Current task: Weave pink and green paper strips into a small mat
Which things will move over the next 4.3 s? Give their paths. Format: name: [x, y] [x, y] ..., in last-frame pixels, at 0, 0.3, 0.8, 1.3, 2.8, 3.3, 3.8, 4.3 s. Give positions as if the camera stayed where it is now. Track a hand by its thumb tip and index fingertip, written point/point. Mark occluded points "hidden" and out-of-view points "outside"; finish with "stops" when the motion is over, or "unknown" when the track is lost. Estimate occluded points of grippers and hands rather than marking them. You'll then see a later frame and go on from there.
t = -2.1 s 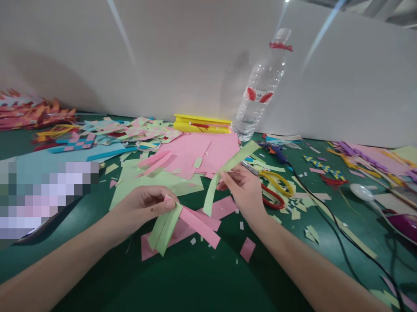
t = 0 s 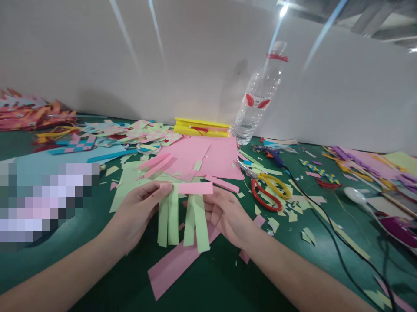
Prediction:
pink and green woven paper piece: [175, 204] [175, 203] [183, 211] [181, 213] [179, 219] [181, 214] stops
folded green paper strip: [197, 221] [194, 217] [198, 217] [192, 222] [191, 232] [196, 226] [195, 226] [193, 229]
left hand: [173, 184]/[172, 191] [171, 182]/[170, 191] [180, 190]/[177, 195] [178, 190]/[173, 200] [187, 203]/[185, 193] [180, 193]/[181, 184] [181, 197]/[179, 192] [183, 196]/[183, 188]
right hand: [204, 190]/[194, 188] [193, 203]/[193, 202] [193, 204]/[191, 201] [189, 213]/[190, 223] [194, 200]/[193, 206] [198, 196]/[198, 201] [198, 197]/[198, 203] [197, 199]/[196, 204]

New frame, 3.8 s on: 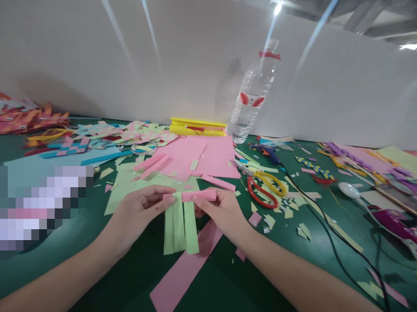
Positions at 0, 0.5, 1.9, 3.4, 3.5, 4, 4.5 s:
pink and green woven paper piece: [179, 216] [177, 217] [177, 225] [173, 218] [172, 218] [166, 206] [168, 217]
folded green paper strip: [190, 226] [187, 229] [190, 237] [182, 228] [181, 229] [173, 211] [176, 225]
left hand: [176, 197]/[174, 192] [178, 196]/[178, 189] [182, 201]/[185, 197] [176, 196]/[175, 193] [176, 196]/[175, 193] [167, 185]/[165, 182] [173, 193]/[172, 191]
right hand: [192, 197]/[193, 202] [191, 199]/[191, 204] [187, 205]/[184, 197] [198, 197]/[192, 191] [198, 197]/[192, 192] [217, 181]/[214, 180] [216, 184]/[218, 185]

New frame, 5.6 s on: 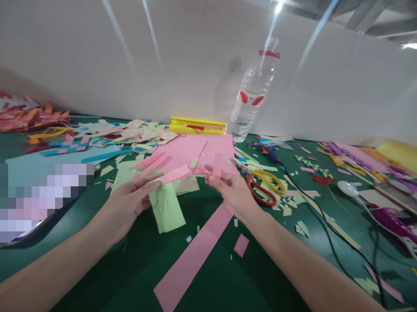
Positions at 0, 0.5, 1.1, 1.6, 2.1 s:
pink and green woven paper piece: [166, 199] [171, 207] [175, 195] [170, 184] [191, 203]
folded green paper strip: [175, 205] [177, 218] hidden hidden hidden
folded pink paper strip: [207, 172] [206, 175] [211, 168] [225, 164] [228, 163]
left hand: [162, 179]/[163, 174] [170, 189]/[172, 180] [168, 187]/[162, 186] [158, 178]/[159, 176] [173, 197]/[169, 180]
right hand: [208, 176]/[204, 176] [204, 184]/[210, 195] [210, 177]/[206, 183] [217, 171]/[208, 175] [221, 168]/[211, 172]

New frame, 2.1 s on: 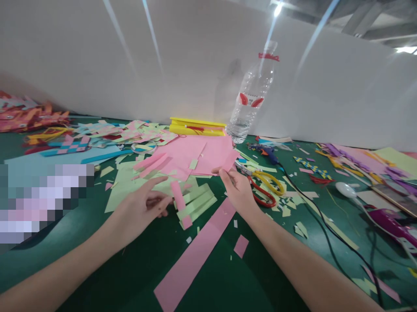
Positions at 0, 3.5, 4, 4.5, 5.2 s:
folded pink paper strip: [228, 164] [209, 169] [209, 169] [210, 170] [206, 174]
right hand: [221, 169]/[211, 173] [206, 188]/[200, 191] [207, 189]/[200, 191] [206, 188]/[201, 191] [205, 194]/[198, 196]

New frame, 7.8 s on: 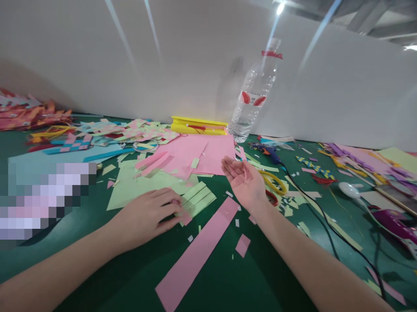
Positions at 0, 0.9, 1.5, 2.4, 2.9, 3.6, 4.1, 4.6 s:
folded pink paper strip: [244, 166] [234, 181] [213, 186] [206, 189] [230, 162] [210, 217] [197, 205] [198, 198]
left hand: [180, 215]/[181, 217] [182, 225]/[187, 214] [183, 213]/[186, 202] [171, 189]/[170, 200] [177, 228]/[186, 203] [173, 218]/[178, 214] [176, 215]/[178, 216] [178, 215]/[182, 214]
right hand: [242, 158]/[235, 165] [230, 166]/[221, 176] [218, 183]/[211, 208] [212, 185]/[210, 195] [222, 174]/[221, 175] [217, 232]/[219, 231] [198, 224]/[203, 226] [195, 218]/[197, 226]

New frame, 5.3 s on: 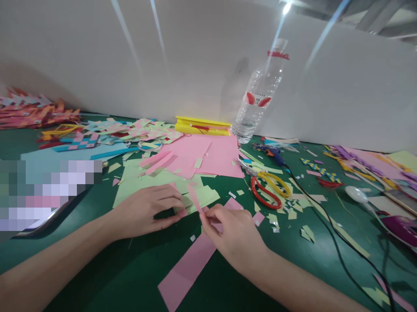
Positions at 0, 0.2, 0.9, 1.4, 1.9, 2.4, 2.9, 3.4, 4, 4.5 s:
folded pink paper strip: [196, 201] [194, 205] [179, 238] [198, 225] [193, 223] [192, 220] [193, 225] [196, 222] [194, 218] [191, 227]
wide pink paper strip: [198, 256] [198, 256] [203, 264] [203, 271] stops
left hand: [181, 215]/[187, 215] [180, 214]/[185, 215] [178, 220]/[182, 218] [178, 227]/[183, 214] [178, 224]/[181, 217] [178, 226]/[188, 221] [178, 223]/[186, 219] [179, 225]/[185, 224] [182, 231]/[189, 231] [182, 233]/[190, 233]
right hand: [202, 215]/[203, 224] [193, 225]/[191, 228] [192, 240]/[195, 233] [189, 246]/[200, 248] [191, 248]/[194, 246] [192, 248]/[199, 249] [195, 247]/[209, 252] [194, 244]/[207, 246] [195, 244]/[206, 246] [194, 246]/[209, 248]

